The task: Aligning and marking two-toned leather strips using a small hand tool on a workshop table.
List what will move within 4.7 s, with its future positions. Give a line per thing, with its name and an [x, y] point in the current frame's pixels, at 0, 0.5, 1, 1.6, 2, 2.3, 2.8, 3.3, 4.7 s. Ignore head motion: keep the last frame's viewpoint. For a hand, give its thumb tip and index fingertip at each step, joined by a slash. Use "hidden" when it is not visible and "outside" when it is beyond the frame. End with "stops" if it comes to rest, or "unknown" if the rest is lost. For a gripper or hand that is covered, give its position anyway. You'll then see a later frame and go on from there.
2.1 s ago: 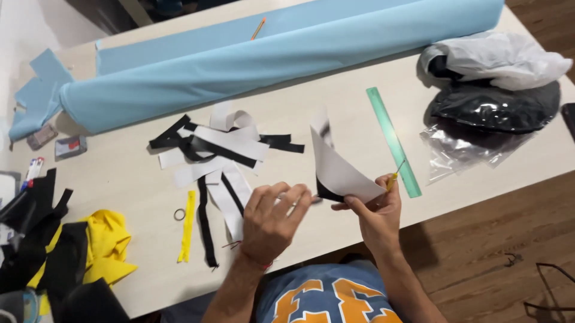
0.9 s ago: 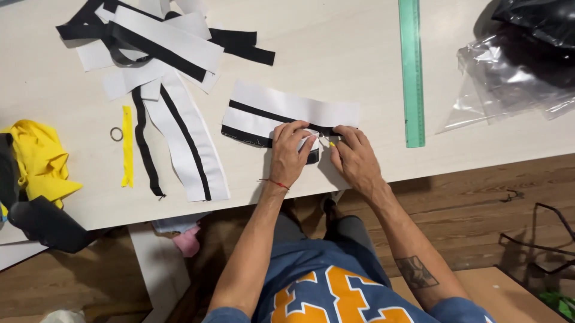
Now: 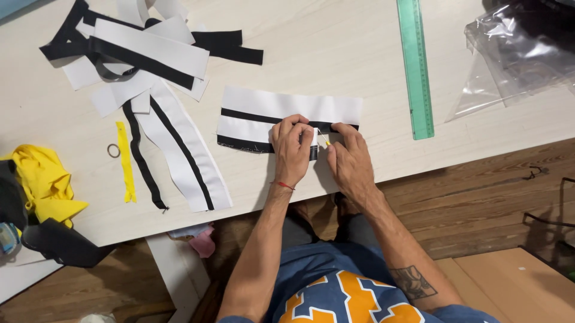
left hand: [312, 130]/[310, 140] [311, 130]/[313, 138] [315, 137]/[316, 144] [302, 143]/[303, 150] [302, 142]/[305, 148] [301, 141]/[306, 147] [301, 141]/[307, 147] [302, 142]/[306, 149] [304, 150]/[306, 156]
right hand: [330, 147]/[336, 155] [328, 146]/[332, 156] [328, 144]/[331, 152] [328, 149]/[334, 153] [322, 152]/[329, 158] [323, 149]/[329, 157] [324, 150]/[329, 158] [325, 149]/[330, 159] [318, 144]/[325, 151]

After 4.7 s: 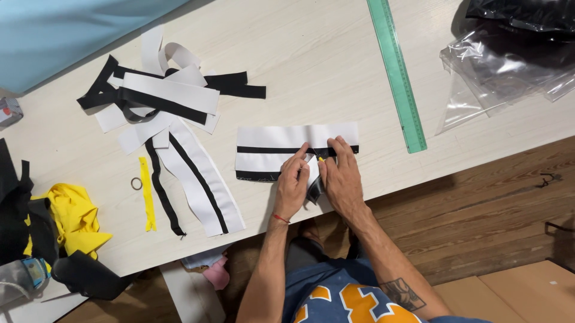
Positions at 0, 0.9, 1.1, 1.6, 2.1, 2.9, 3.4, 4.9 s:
yellow-handled seam ripper: [321, 160] [328, 171] [328, 170] [326, 168] [325, 167] [322, 171] [324, 168] [321, 174]
right hand: [319, 162]/[327, 167] [325, 171]/[331, 178] [326, 171]/[331, 178] [325, 169]/[332, 177] [322, 168]/[329, 176] [323, 169]/[329, 178] [323, 169]/[328, 178] [318, 172]/[324, 179]

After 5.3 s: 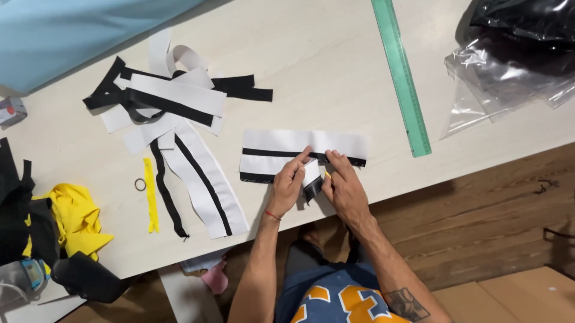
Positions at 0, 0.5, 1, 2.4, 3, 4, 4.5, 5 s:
white and black striped leather strip: [303, 153] [304, 152] [304, 153] [294, 277] [302, 253] [342, 230] [286, 249] [295, 249]
yellow-handled seam ripper: [327, 174] [327, 171] [329, 171] [398, 311] outside [437, 201] [371, 278] [362, 298]
left hand: [304, 168]/[307, 175] [306, 169]/[309, 176] [306, 167]/[307, 174] outside outside [320, 304]/[307, 304] [296, 299]/[285, 303] [300, 316]/[282, 317]
right hand: [325, 175]/[331, 183] [326, 172]/[331, 180] [328, 173]/[333, 182] [412, 320]/[395, 303] outside [366, 219]/[411, 225] [376, 285]/[370, 283] [362, 306]/[370, 304]

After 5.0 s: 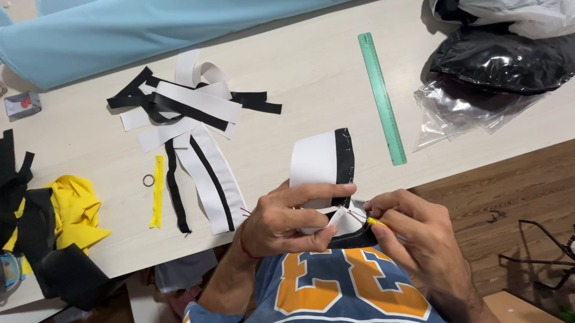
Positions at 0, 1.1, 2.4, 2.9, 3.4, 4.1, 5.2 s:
white and black striped leather strip: [328, 187] [350, 201] [344, 204] [351, 213] [372, 188] [362, 175] [345, 176]
yellow-handled seam ripper: [375, 223] [372, 227] [382, 240] [370, 237] [452, 183] [444, 161] [372, 217]
left hand: [335, 227]/[319, 235] [346, 233]/[331, 242] [336, 241]/[319, 250] [343, 251]/[325, 258] [350, 228]/[339, 234] [361, 222]/[351, 217] [358, 220]/[349, 210]
right hand: [377, 222]/[379, 231] [377, 228]/[372, 239] [381, 238]/[380, 247] [376, 241]/[374, 250] [394, 188]/[434, 200] [384, 174]/[425, 183] [376, 219]/[378, 227]

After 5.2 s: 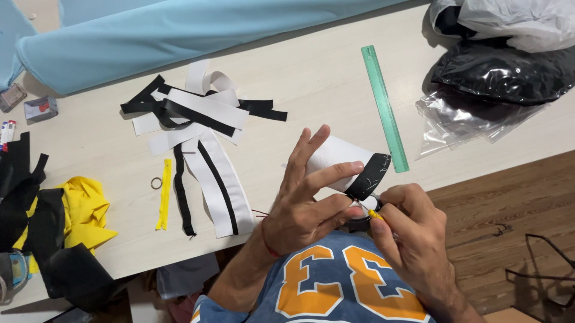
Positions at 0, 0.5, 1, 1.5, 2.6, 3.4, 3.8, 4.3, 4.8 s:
white and black striped leather strip: [349, 175] [354, 168] [369, 149] [343, 186] [353, 201] [348, 200] [346, 202] [349, 204] [349, 198]
yellow-handled seam ripper: [375, 215] [424, 173] [422, 140] [411, 174] [379, 224] [385, 223] [382, 222] [374, 222] [379, 227]
left hand: [361, 215]/[352, 207] [370, 214]/[359, 209] [350, 226]/[342, 215] [350, 217]/[343, 214] [347, 242]/[334, 238] [350, 234]/[327, 239] [349, 235]/[325, 240] [354, 243]/[335, 246] [346, 237]/[320, 240]
right hand: [378, 216]/[380, 226] [377, 195]/[396, 172] [392, 165]/[404, 150] [405, 187]/[396, 194] [383, 225]/[387, 233] [386, 221]/[385, 232] [382, 222]/[388, 238] [374, 225]/[380, 237] [379, 228]/[377, 237]

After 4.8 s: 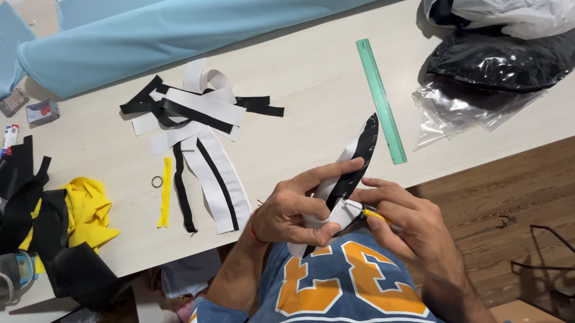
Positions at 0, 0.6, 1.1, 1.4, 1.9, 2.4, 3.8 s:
white and black striped leather strip: [341, 187] [342, 195] [342, 171] [317, 152] [345, 175] [348, 159] [333, 180]
yellow-handled seam ripper: [371, 214] [360, 215] [362, 211] [419, 215] [413, 175] [434, 143] [354, 210]
left hand: [338, 224]/[313, 228] [340, 230]/[314, 235] [336, 210]/[317, 221] [320, 200]/[308, 211] [339, 200]/[325, 192] [331, 195]/[320, 193] [337, 220]/[333, 214]
right hand: [371, 215]/[370, 225] [361, 218]/[359, 224] [367, 213]/[359, 226] [409, 216]/[386, 222] [356, 185]/[394, 187] [381, 153]/[415, 158] [363, 205]/[368, 233]

